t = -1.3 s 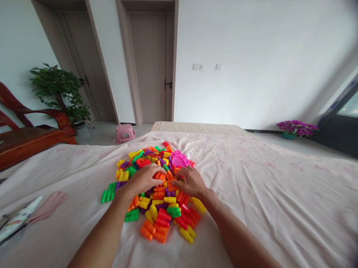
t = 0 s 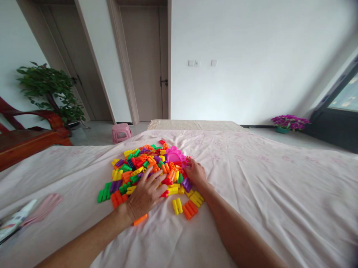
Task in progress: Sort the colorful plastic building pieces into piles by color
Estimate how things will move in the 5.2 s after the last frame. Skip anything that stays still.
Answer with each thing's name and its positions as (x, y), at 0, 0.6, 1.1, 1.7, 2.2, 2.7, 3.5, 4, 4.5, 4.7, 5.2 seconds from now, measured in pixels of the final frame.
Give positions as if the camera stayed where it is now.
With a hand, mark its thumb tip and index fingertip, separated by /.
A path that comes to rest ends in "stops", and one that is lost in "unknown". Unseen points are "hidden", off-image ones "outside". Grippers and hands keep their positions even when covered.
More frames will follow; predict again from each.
pink paw-shaped plate: (176, 156) (188, 150) (190, 152) (183, 150) (196, 148) (196, 149) (197, 158) (177, 160) (172, 155) (169, 151) (180, 159)
heap of colorful building pieces: (147, 175) (147, 175) (142, 176) (144, 178) (142, 176) (140, 175) (148, 177) (148, 178) (150, 182) (149, 182) (147, 177)
left hand: (165, 196)/(165, 190) (164, 176)/(170, 172) (184, 186)/(187, 183) (166, 158)/(169, 156) (194, 189)/(194, 182) (180, 172)/(181, 173) (126, 163)/(122, 157) (136, 164)/(133, 159) (157, 158)/(155, 150) (152, 155)/(152, 148) (137, 230)/(140, 192)
right hand: (186, 168)/(186, 160) (194, 158)/(194, 156) (197, 158)/(196, 157) (194, 160)/(191, 156) (201, 157)/(201, 155) (201, 158)/(201, 156) (204, 164)/(202, 163) (182, 171)/(182, 169) (176, 168)/(177, 166) (175, 164)/(175, 163) (187, 166)/(186, 165)

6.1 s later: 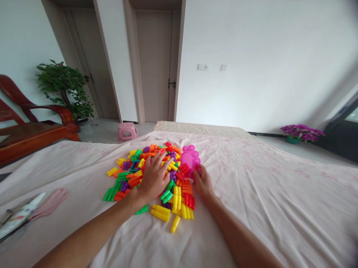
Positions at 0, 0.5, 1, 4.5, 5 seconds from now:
pink paw-shaped plate: (190, 159) (194, 158) (196, 157) (88, 183) (88, 183)
black-framed eyeglasses: hidden hidden hidden (150, 196) (124, 188)
heap of colorful building pieces: (154, 179) (150, 172) (150, 173) (155, 174) (155, 174)
left hand: (166, 173)/(173, 160) (177, 191)/(181, 186) (172, 179)/(176, 166) (116, 189)/(119, 189) unknown
right hand: (194, 171)/(194, 168) (198, 170)/(198, 167) (199, 169)/(199, 167) (170, 202)/(167, 205) (190, 185)/(189, 178)

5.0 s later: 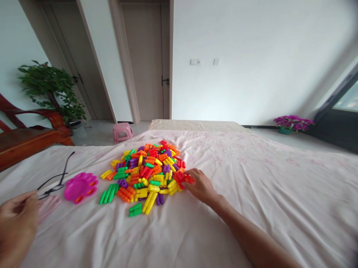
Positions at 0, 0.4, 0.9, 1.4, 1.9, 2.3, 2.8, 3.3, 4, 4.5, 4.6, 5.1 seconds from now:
black-framed eyeglasses: (100, 193) (83, 188) (65, 184) stops
orange building piece: hidden hidden (191, 171) (200, 171) (207, 157) (203, 151) stops
red building piece: hidden hidden hidden hidden (182, 164) (182, 164) (181, 165) (208, 154) (219, 153) stops
orange building piece: hidden hidden hidden hidden hidden hidden hidden hidden (183, 174) (183, 174) (183, 173) (200, 156)
right hand: (186, 181)/(185, 174) (186, 176)/(184, 175) (191, 167)/(190, 172) (199, 173)/(197, 167) (206, 157)/(208, 154) (205, 157)/(202, 153) (182, 167)/(184, 165) (210, 153)/(211, 152) (221, 161)/(217, 155) (190, 171)/(187, 168) (187, 173)/(184, 171) (201, 159)/(200, 158)

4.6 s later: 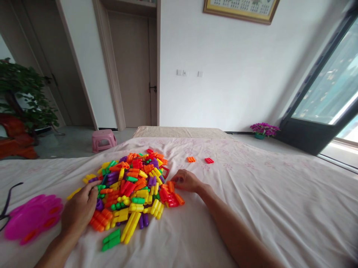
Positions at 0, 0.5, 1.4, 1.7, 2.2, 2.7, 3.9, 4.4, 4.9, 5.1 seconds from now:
orange building piece: (171, 185) (188, 165) (189, 163) (189, 163) hidden hidden hidden hidden hidden hidden
orange building piece: hidden hidden (170, 188) (170, 187) (186, 165) (188, 159) (186, 159) (186, 159) hidden hidden
orange building piece: hidden hidden hidden hidden (166, 189) (166, 189) (192, 161) (193, 160) hidden hidden
right hand: (175, 184)/(172, 182) (189, 167)/(188, 166) (175, 179)/(173, 176) (171, 189)/(170, 186) (187, 166)/(187, 165) (190, 164)/(190, 161) (195, 162)/(195, 164) (191, 166)/(191, 165) (183, 208)/(176, 196) (182, 197)/(180, 192)

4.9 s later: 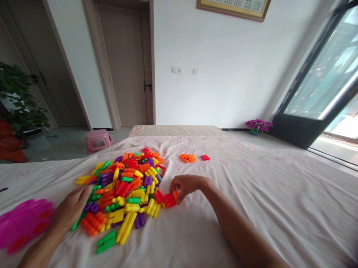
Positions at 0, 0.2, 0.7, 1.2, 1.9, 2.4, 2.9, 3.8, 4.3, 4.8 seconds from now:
orange building piece: (176, 196) (179, 194) (189, 158) (189, 158) hidden hidden hidden hidden hidden hidden
red building piece: (169, 200) (169, 200) (169, 200) (169, 199) (194, 161) (205, 159) (204, 154) stops
red building piece: (159, 197) (159, 197) (159, 197) (159, 197) (159, 197) (159, 197) (159, 197) (194, 159) (210, 159) (210, 159)
right hand: (179, 206)/(172, 194) (178, 195)/(177, 190) (191, 163)/(191, 158) (173, 201)/(169, 192) (193, 165)/(196, 166) (209, 166)/(207, 163) (186, 169)/(184, 169) (190, 159)/(194, 163) (209, 163)/(208, 159) (200, 162)/(197, 160)

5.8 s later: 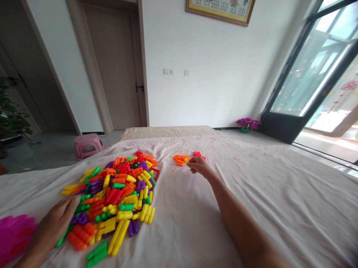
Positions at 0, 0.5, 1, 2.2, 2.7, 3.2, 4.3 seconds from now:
yellow single building piece: (187, 160) (213, 159) (212, 159) hidden hidden hidden hidden
yellow triple building piece: (147, 214) (147, 214) (147, 214) (210, 155) (213, 156) stops
right hand: (188, 166)/(189, 166) (218, 161)/(217, 158) (161, 193)/(162, 190) (210, 157)/(211, 157) (213, 165)/(211, 160) (196, 162)/(190, 159) (168, 175)/(165, 171)

